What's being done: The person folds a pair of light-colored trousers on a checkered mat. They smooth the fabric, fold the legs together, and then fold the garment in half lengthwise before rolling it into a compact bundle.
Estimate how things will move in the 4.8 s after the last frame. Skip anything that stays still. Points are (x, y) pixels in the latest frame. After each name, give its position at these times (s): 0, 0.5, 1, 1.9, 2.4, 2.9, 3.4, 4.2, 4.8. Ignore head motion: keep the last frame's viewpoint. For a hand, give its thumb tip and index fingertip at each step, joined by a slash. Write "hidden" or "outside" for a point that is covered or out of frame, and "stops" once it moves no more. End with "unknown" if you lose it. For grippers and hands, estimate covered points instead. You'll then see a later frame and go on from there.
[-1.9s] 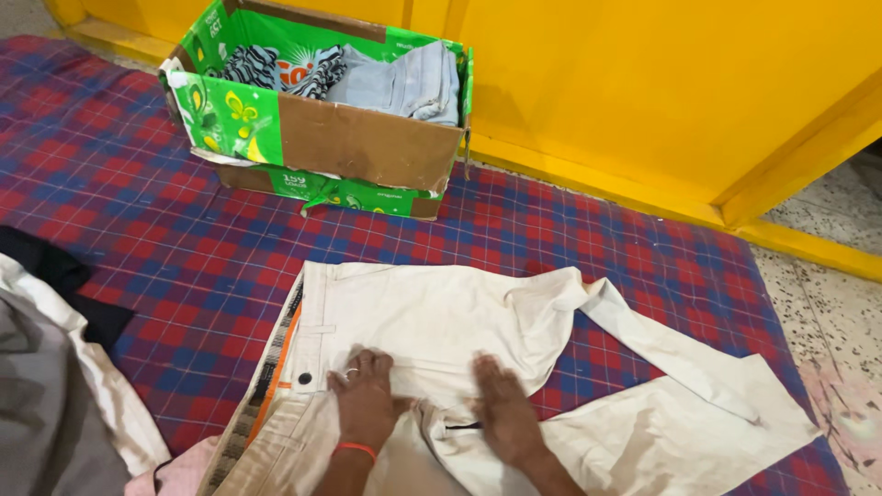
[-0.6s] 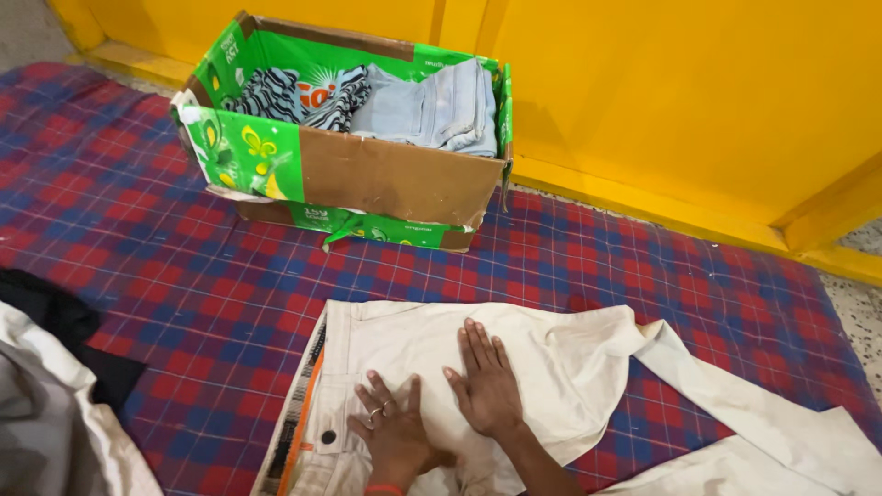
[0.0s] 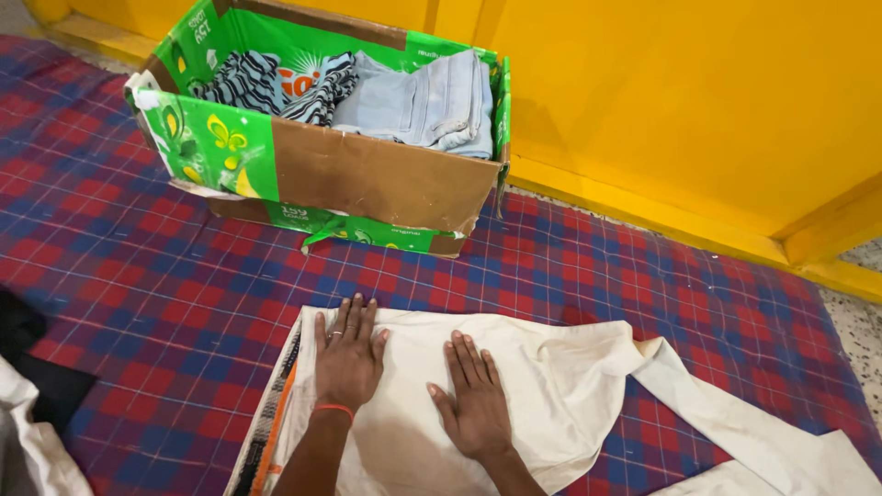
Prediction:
left hand: (382, 333)/(369, 301) (365, 388)/(342, 350) (359, 390)/(344, 352) (365, 383)/(344, 349) (432, 340)/(421, 304) (362, 383)/(334, 344) (377, 385)/(324, 349) (359, 383)/(336, 350) (436, 348)/(420, 312)
right hand: (435, 387)/(452, 342) (436, 384)/(451, 341) (366, 383)/(372, 340) (459, 367)/(486, 326) (462, 365)/(486, 324) (461, 363)/(485, 324) (389, 391)/(393, 343) (458, 373)/(481, 331) (460, 372)/(482, 332)

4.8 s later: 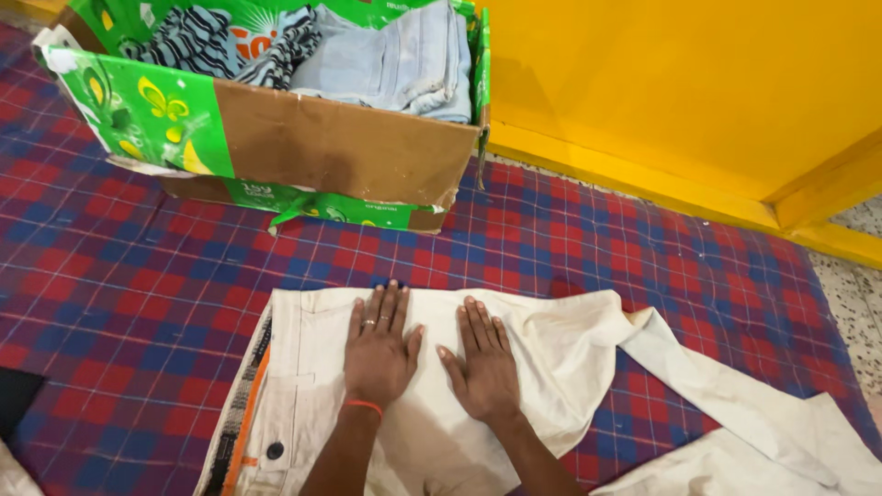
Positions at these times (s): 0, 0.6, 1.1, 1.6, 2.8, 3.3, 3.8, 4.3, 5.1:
left hand: (417, 326)/(401, 289) (378, 380)/(355, 340) (379, 378)/(357, 339) (381, 380)/(358, 341) (378, 376)/(357, 335) (376, 374)/(356, 334) (424, 336)/(406, 291) (367, 362)/(340, 321) (364, 358)/(340, 319)
right hand: (442, 350)/(465, 308) (436, 347)/(461, 309) (481, 362)/(507, 321) (416, 339)/(435, 294) (457, 362)/(479, 319) (474, 351)/(496, 311) (475, 351)/(494, 311) (475, 350)/(494, 311) (388, 341)/(394, 299)

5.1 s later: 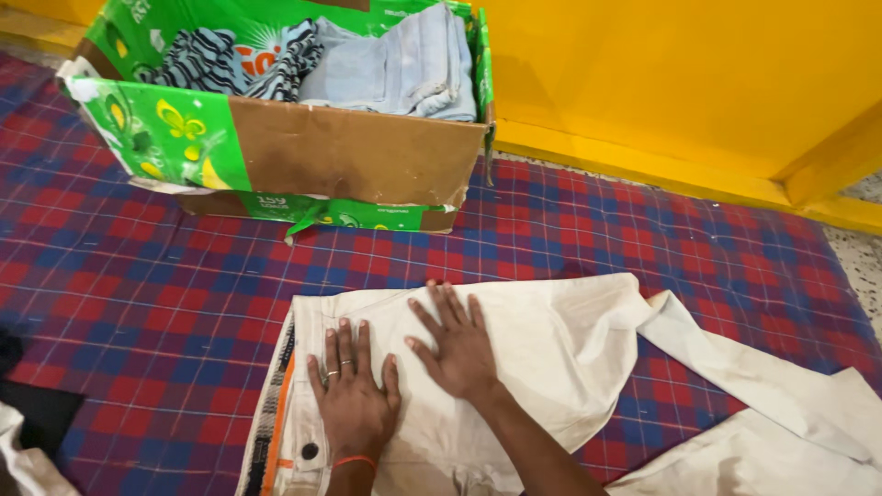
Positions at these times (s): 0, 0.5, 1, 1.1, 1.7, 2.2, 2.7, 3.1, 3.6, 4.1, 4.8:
cream trousers: (517, 411) (517, 411) (517, 411) (517, 411) (517, 411) (517, 411) (517, 411) (517, 411) (517, 411) (511, 447) (504, 440)
left hand: (388, 357)/(362, 321) (386, 355)/(360, 318) (396, 360)/(354, 337) (460, 379)/(417, 349) (422, 332)/(395, 296) (421, 324)/(397, 290) (415, 321)/(393, 289) (418, 332)/(398, 291) (330, 386)/(275, 366) (326, 413)/(254, 418) (329, 408)/(308, 406)
right hand: (410, 340)/(413, 299) (464, 370)/(465, 329) (492, 353)/(502, 313) (491, 355)/(502, 314) (480, 370)/(474, 328) (462, 328)/(472, 291) (494, 361)/(518, 326) (476, 393)/(491, 350) (427, 423)/(446, 374) (392, 491)/(395, 437) outside

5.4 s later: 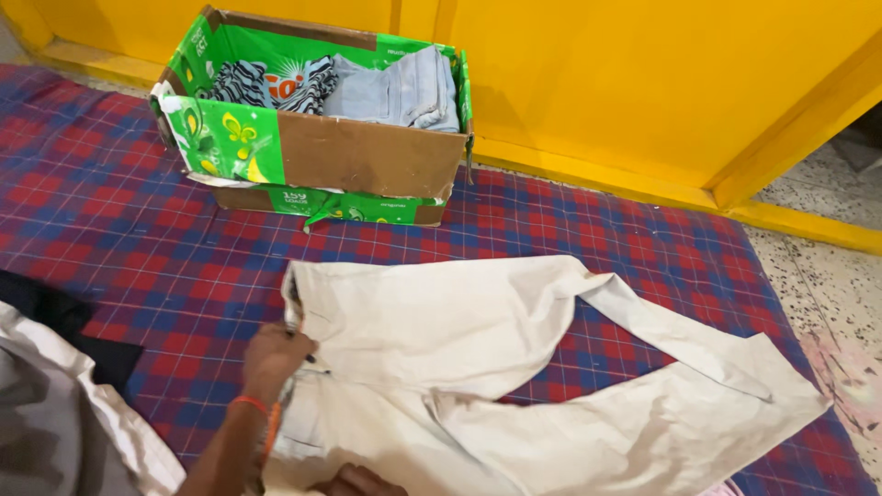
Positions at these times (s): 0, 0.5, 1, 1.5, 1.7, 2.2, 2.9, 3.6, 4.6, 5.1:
cream trousers: (469, 375) (408, 373) (413, 377) (420, 374) (422, 374) (417, 374) (423, 370) (419, 364) (429, 361) (429, 361)
left hand: (312, 343)/(297, 343) (179, 370)/(136, 343) (386, 427)/(381, 393) (401, 436)/(397, 401) (398, 415)/(384, 392) (426, 412)/(423, 386) (387, 394)/(370, 366) (403, 379)/(400, 358) (426, 383)/(405, 370) (496, 417)/(462, 377)
right hand: (311, 476)/(294, 464) (310, 487)/(290, 480) (457, 426)/(454, 417) (504, 420)/(505, 396) (504, 421)/(506, 404) (464, 453)/(466, 417) (537, 400)/(542, 386) (517, 390)/(519, 362) (485, 411)/(500, 371) (509, 402)/(523, 365)

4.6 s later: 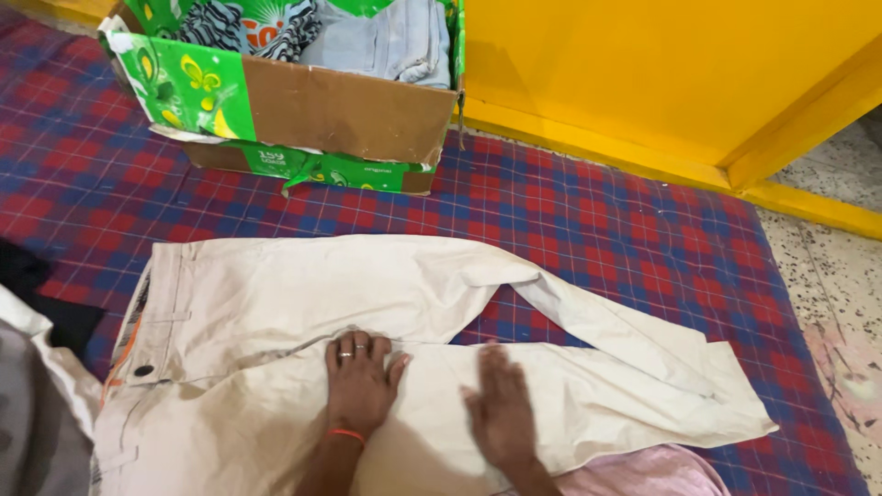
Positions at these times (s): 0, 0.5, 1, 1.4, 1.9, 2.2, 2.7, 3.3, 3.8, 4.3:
left hand: (401, 358)/(380, 343) (472, 395)/(438, 353) (414, 362)/(371, 322) (412, 361)/(372, 322) (479, 398)/(445, 353) (412, 362)/(363, 325) (406, 362)/(360, 327) (505, 394)/(496, 354) (462, 374)/(448, 331) (380, 350)/(375, 313)
right hand: (461, 389)/(479, 349) (486, 380)/(503, 343) (480, 374)/(499, 340) (468, 389)/(492, 348) (505, 377)/(530, 343) (504, 377)/(529, 343) (420, 410)/(439, 361) (510, 378)/(526, 339) (506, 373)/(525, 339) (485, 376)/(504, 339)

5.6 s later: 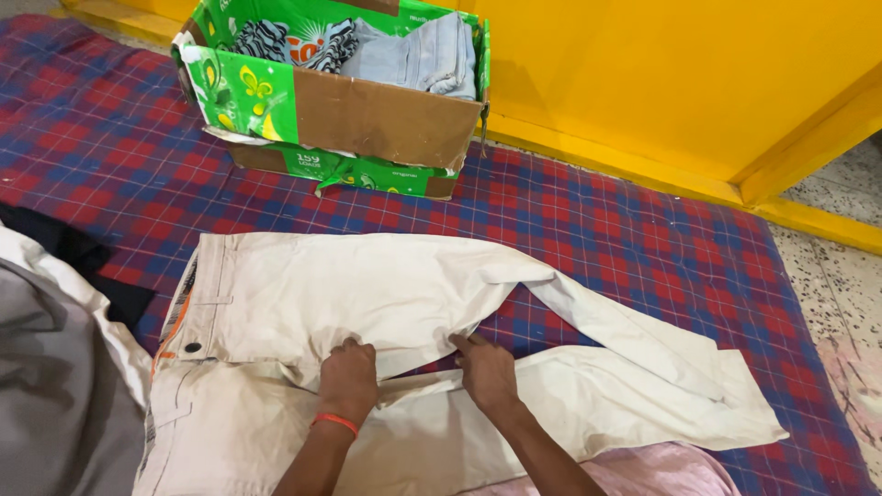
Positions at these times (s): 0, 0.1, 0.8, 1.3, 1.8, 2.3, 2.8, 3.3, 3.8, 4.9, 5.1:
cream trousers: (420, 338) (418, 337) (420, 354) (419, 348) (421, 347) (420, 345) (418, 346) (423, 346) (431, 352) stops
left hand: (367, 374)/(364, 359) (364, 375)/(363, 360) (380, 392)/(375, 384) (447, 363)/(470, 332) (446, 369)/(465, 329) (446, 365)/(459, 327) (443, 367)/(449, 327) (434, 376)/(430, 364) (385, 402)/(383, 390) (401, 396)/(396, 291) (414, 377)/(395, 298)
right hand: (460, 361)/(453, 339) (459, 357)/(450, 338) (470, 383)/(468, 372) (535, 322)/(539, 303) (588, 288)/(579, 274) (545, 316)/(539, 304) (530, 313)/(520, 302) (550, 334)/(546, 335) (559, 347)/(557, 348) (415, 336)/(430, 295) (456, 295)/(480, 264)

